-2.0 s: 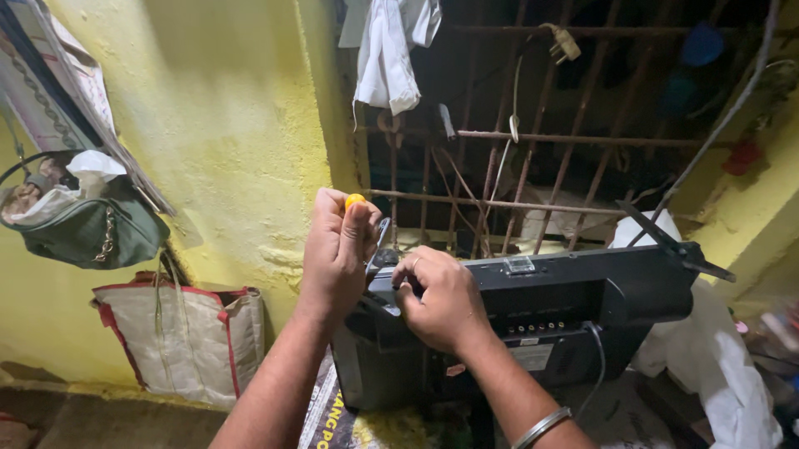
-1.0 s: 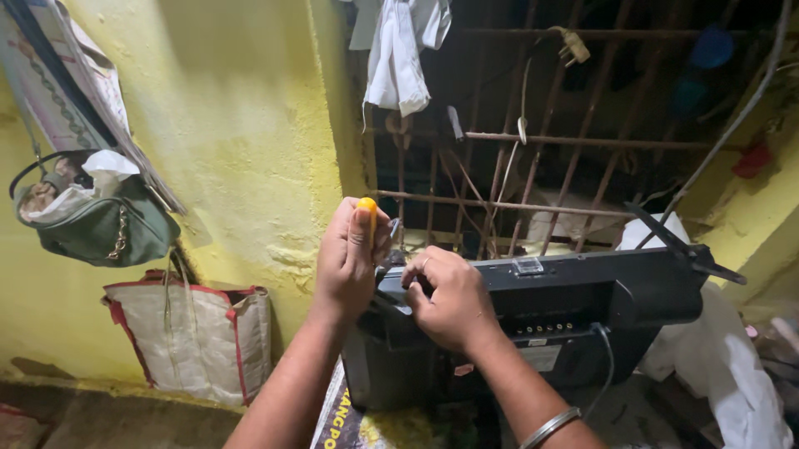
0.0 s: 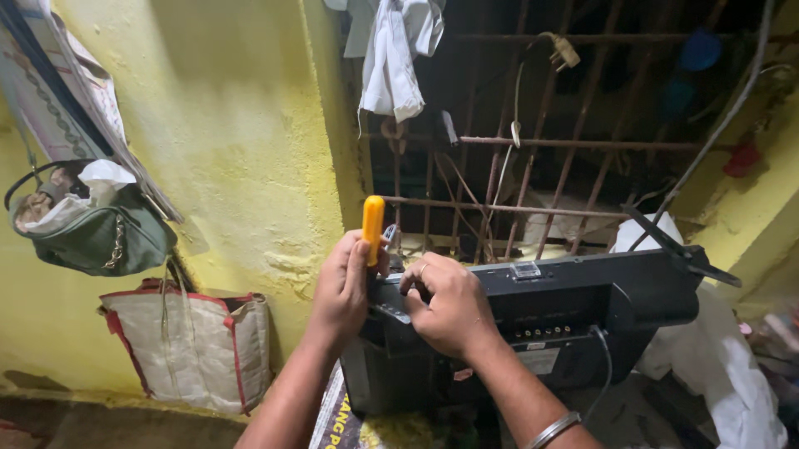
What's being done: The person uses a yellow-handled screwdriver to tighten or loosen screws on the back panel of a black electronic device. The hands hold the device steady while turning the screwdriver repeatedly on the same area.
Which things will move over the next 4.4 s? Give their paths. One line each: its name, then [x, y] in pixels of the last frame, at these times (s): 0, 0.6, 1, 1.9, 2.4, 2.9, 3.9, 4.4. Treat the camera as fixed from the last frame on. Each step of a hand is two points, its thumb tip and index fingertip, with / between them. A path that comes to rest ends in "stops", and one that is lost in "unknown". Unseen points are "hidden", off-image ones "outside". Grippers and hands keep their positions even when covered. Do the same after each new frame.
yellow-handled screwdriver: [372, 243] [361, 248] [360, 251] [361, 257] [369, 261] [353, 267] [367, 256] [365, 252]
left hand: [364, 238]/[386, 244] [361, 265]/[382, 264] [358, 269]/[377, 251] [365, 315]/[356, 253] [397, 321]/[363, 256] [368, 292]/[374, 283] [397, 308]/[355, 252] [393, 311]/[351, 254]
right hand: [410, 293]/[409, 286] [414, 295]/[408, 283] [401, 251]/[412, 184] [349, 230]/[347, 211] [351, 235]/[354, 222] [334, 248]/[335, 243] [352, 228]/[365, 222] [357, 219]/[357, 216]

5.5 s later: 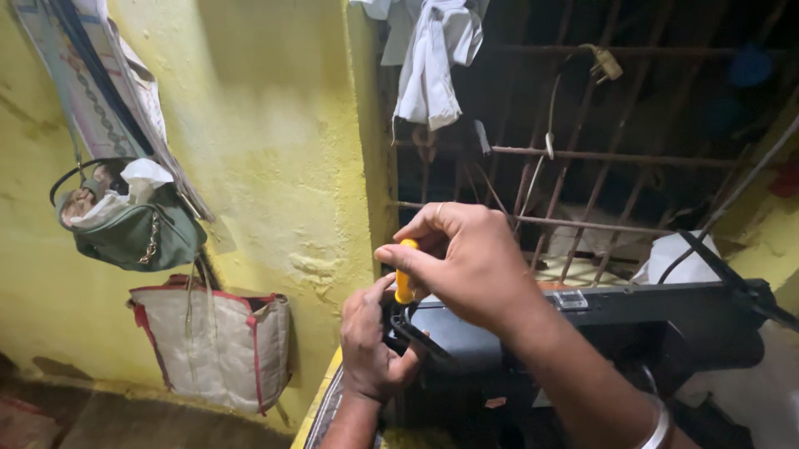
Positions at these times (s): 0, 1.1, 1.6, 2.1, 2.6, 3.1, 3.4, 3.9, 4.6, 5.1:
right hand: [386, 255]/[394, 247] [393, 243]/[383, 231] [376, 246]/[394, 246] [402, 239]/[405, 232] [394, 243]/[388, 225] [386, 245]/[404, 232] [400, 239]/[384, 232] [393, 245]/[413, 246] [397, 238]/[404, 239] [381, 243]/[382, 241]

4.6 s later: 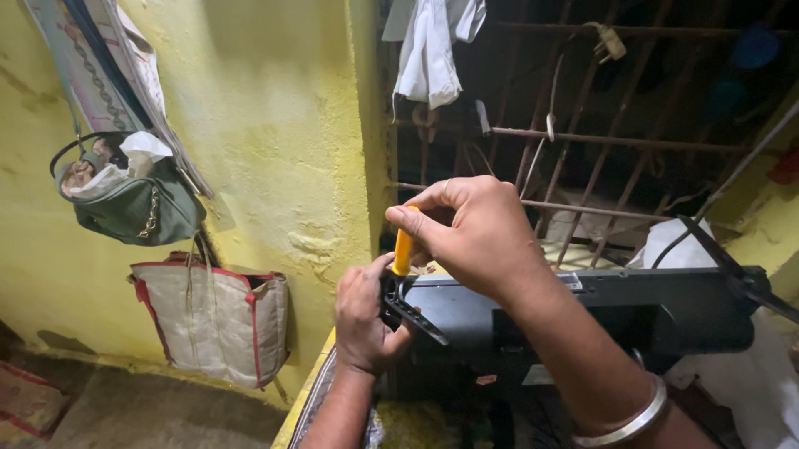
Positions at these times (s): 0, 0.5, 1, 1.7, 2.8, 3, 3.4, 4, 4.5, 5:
left hand: [421, 308]/[389, 252] [423, 307]/[387, 254] [425, 307]/[387, 255] [425, 309]/[389, 257] [425, 311]/[388, 259] [426, 314]/[390, 256] [427, 308]/[390, 256] [427, 310]/[397, 268] [425, 318]/[394, 261] [425, 305]/[393, 259]
right hand: [394, 215]/[401, 217] [377, 220]/[379, 219] [386, 228]/[383, 225] [398, 232]/[381, 229] [383, 240]/[402, 215] [389, 235]/[388, 215] [390, 239]/[390, 213] [393, 237]/[378, 214] [391, 229]/[395, 211] [388, 241]/[392, 217]

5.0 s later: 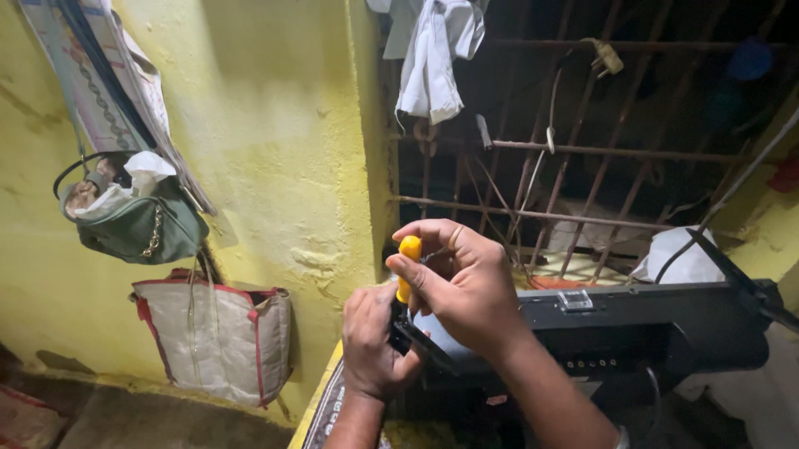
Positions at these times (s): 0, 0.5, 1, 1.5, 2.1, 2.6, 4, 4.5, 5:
right hand: [394, 266]/[397, 241] [417, 256]/[392, 237] [393, 253]/[421, 245] [414, 242]/[400, 225] [407, 247]/[394, 229] [380, 256]/[406, 248] [402, 254]/[401, 235] [416, 244]/[399, 218] [399, 256]/[411, 234]

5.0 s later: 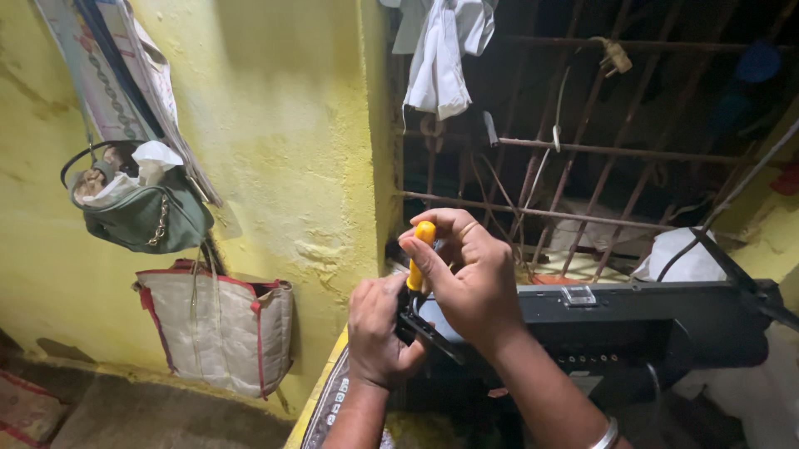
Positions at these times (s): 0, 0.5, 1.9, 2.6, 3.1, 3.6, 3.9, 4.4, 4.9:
left hand: [437, 327]/[407, 272] [439, 319]/[403, 275] [431, 317]/[406, 286] [434, 317]/[407, 282] [426, 319]/[409, 275] [428, 312]/[407, 281] stops
right hand: [406, 244]/[418, 223] [404, 275]/[398, 252] [408, 279]/[392, 273] [403, 289]/[396, 279] [403, 286]/[414, 269] [406, 289]/[399, 274] [405, 289]/[416, 269] [409, 286]/[413, 267] [410, 285]/[409, 272]

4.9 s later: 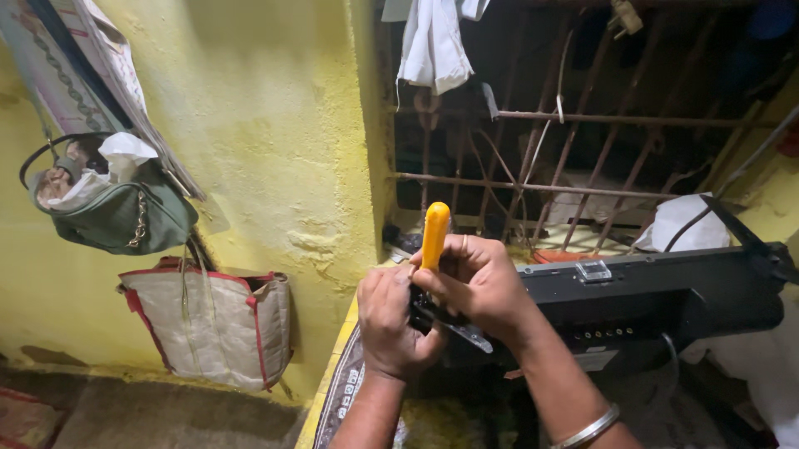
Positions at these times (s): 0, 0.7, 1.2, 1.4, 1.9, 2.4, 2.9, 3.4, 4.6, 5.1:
right hand: [420, 278]/[416, 264] [415, 279]/[415, 260] [418, 278]/[430, 260] [417, 273]/[415, 235] [421, 270]/[412, 253] [421, 273]/[416, 231] [418, 274]/[422, 239] [425, 269]/[411, 249] [419, 277]/[420, 239] [417, 279]/[427, 265]

